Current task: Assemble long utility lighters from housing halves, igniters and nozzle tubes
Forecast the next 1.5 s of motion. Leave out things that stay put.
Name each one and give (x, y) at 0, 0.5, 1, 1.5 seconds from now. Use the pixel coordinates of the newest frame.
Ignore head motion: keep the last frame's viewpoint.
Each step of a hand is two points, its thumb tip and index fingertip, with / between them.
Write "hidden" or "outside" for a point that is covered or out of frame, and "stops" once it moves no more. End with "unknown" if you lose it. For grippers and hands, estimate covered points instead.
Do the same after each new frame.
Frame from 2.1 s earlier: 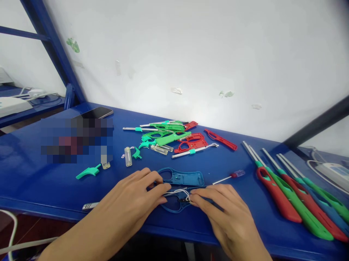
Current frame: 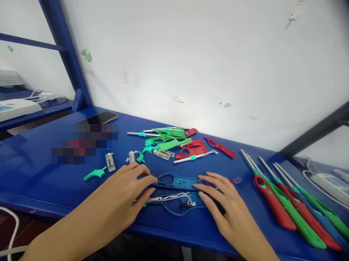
left hand: (153, 184)/(158, 185) (136, 168)/(143, 173) (126, 158)/(131, 159) (137, 166)/(138, 152)
right hand: (202, 195)/(193, 185) (205, 194)/(196, 185) (206, 194)/(200, 185) (208, 194)/(200, 185)

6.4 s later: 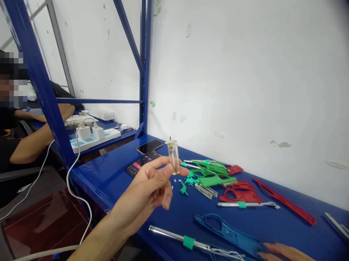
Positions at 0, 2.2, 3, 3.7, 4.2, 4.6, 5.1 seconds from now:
clear plastic fuel tank: (173, 157) (158, 141) (151, 141) (158, 146) (160, 148) (162, 149) (164, 149)
small metal valve lever: hidden (174, 184) hidden hidden (175, 199) hidden hidden
left hand: (180, 161)/(181, 169) (158, 143)/(156, 146) (155, 142)/(157, 142) (163, 146)/(166, 148) (165, 147)/(167, 149) (166, 148)/(169, 151) (168, 150)/(170, 153)

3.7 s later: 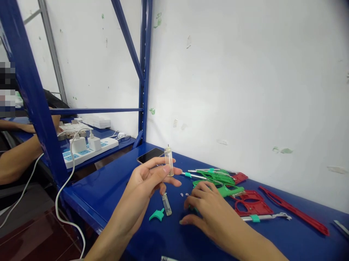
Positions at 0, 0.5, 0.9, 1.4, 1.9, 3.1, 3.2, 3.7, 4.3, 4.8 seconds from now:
clear plastic fuel tank: (169, 162) (172, 164) (174, 165) (177, 165) (180, 168) (203, 186) (201, 186) (202, 189) (198, 188) (203, 189)
small metal valve lever: hidden (188, 219) hidden hidden hidden (220, 165) (219, 164) (218, 161) (215, 174) (219, 177)
left hand: (177, 162)/(176, 163) (179, 164)/(178, 164) (181, 165)/(180, 166) (183, 168)/(182, 168) (185, 168)/(185, 170) (208, 186)/(209, 192) (207, 185)/(207, 191) (213, 196)/(204, 194) (203, 190)/(192, 186) (208, 192)/(199, 190)
right hand: (181, 218)/(185, 210) (183, 211)/(187, 209) (186, 221)/(187, 223) (188, 199)/(194, 209) (199, 183)/(198, 191) (218, 162)/(213, 170) (218, 163)/(213, 169) (218, 160)/(209, 160) (212, 176)/(216, 174) (215, 169)/(212, 178)

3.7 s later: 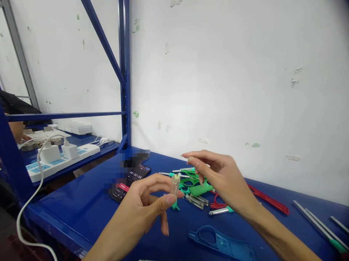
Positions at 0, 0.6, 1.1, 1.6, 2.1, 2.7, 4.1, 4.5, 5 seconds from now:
clear plastic fuel tank: (174, 187) (172, 186) (176, 187) (176, 188) (178, 188) (182, 187) (184, 187) (185, 190) (185, 192)
small metal valve lever: (184, 159) (178, 171) (178, 173) (177, 173) (177, 172) hidden hidden hidden hidden
left hand: (182, 192)/(178, 192) (175, 188)/(167, 185) (178, 189)/(173, 188) (180, 190)/(175, 189) (180, 191)/(178, 190) (180, 190)/(182, 190) (177, 195)/(184, 188) (178, 197)/(185, 191) (175, 197)/(183, 196)
right hand: (187, 158)/(181, 159) (180, 174)/(185, 171) (179, 166)/(180, 175) (179, 167)/(178, 177) (178, 168)/(183, 182) (183, 167)/(194, 187) (188, 162)/(209, 187) (188, 164)/(207, 191) (188, 169)/(206, 196)

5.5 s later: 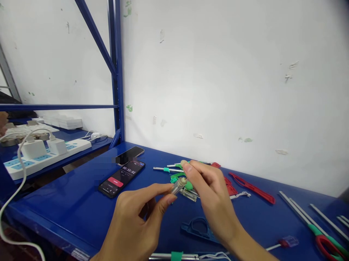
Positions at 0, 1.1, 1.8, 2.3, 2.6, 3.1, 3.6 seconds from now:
clear plastic fuel tank: (179, 186) (178, 184) (176, 186) (175, 187) (177, 183) (122, 150) (119, 144)
left hand: (171, 193)/(177, 192) (170, 190)/(176, 187) (165, 191)/(174, 185) (160, 193)/(174, 187) (170, 190)/(176, 184) (125, 149)/(128, 149) (110, 148)/(111, 145)
right hand: (184, 161)/(204, 188) (181, 159)/(203, 184) (181, 161)/(195, 187) (179, 164)/(191, 189) (180, 161)/(193, 182) (187, 152)/(200, 171) (183, 157)/(196, 174)

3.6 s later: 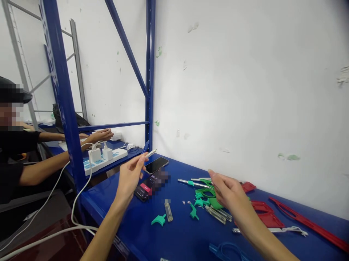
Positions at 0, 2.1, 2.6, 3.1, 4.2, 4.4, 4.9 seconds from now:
clear plastic fuel tank: (151, 154) hidden hidden (147, 147) (203, 197) (213, 207) (218, 211)
small metal valve lever: hidden hidden hidden hidden (216, 208) (219, 209) (224, 211)
right hand: (209, 169)/(223, 189) (208, 171)/(225, 193) (204, 174)/(225, 194) (201, 174)/(215, 195) (219, 200)/(221, 224) (221, 204)/(221, 224) (227, 203)/(224, 222)

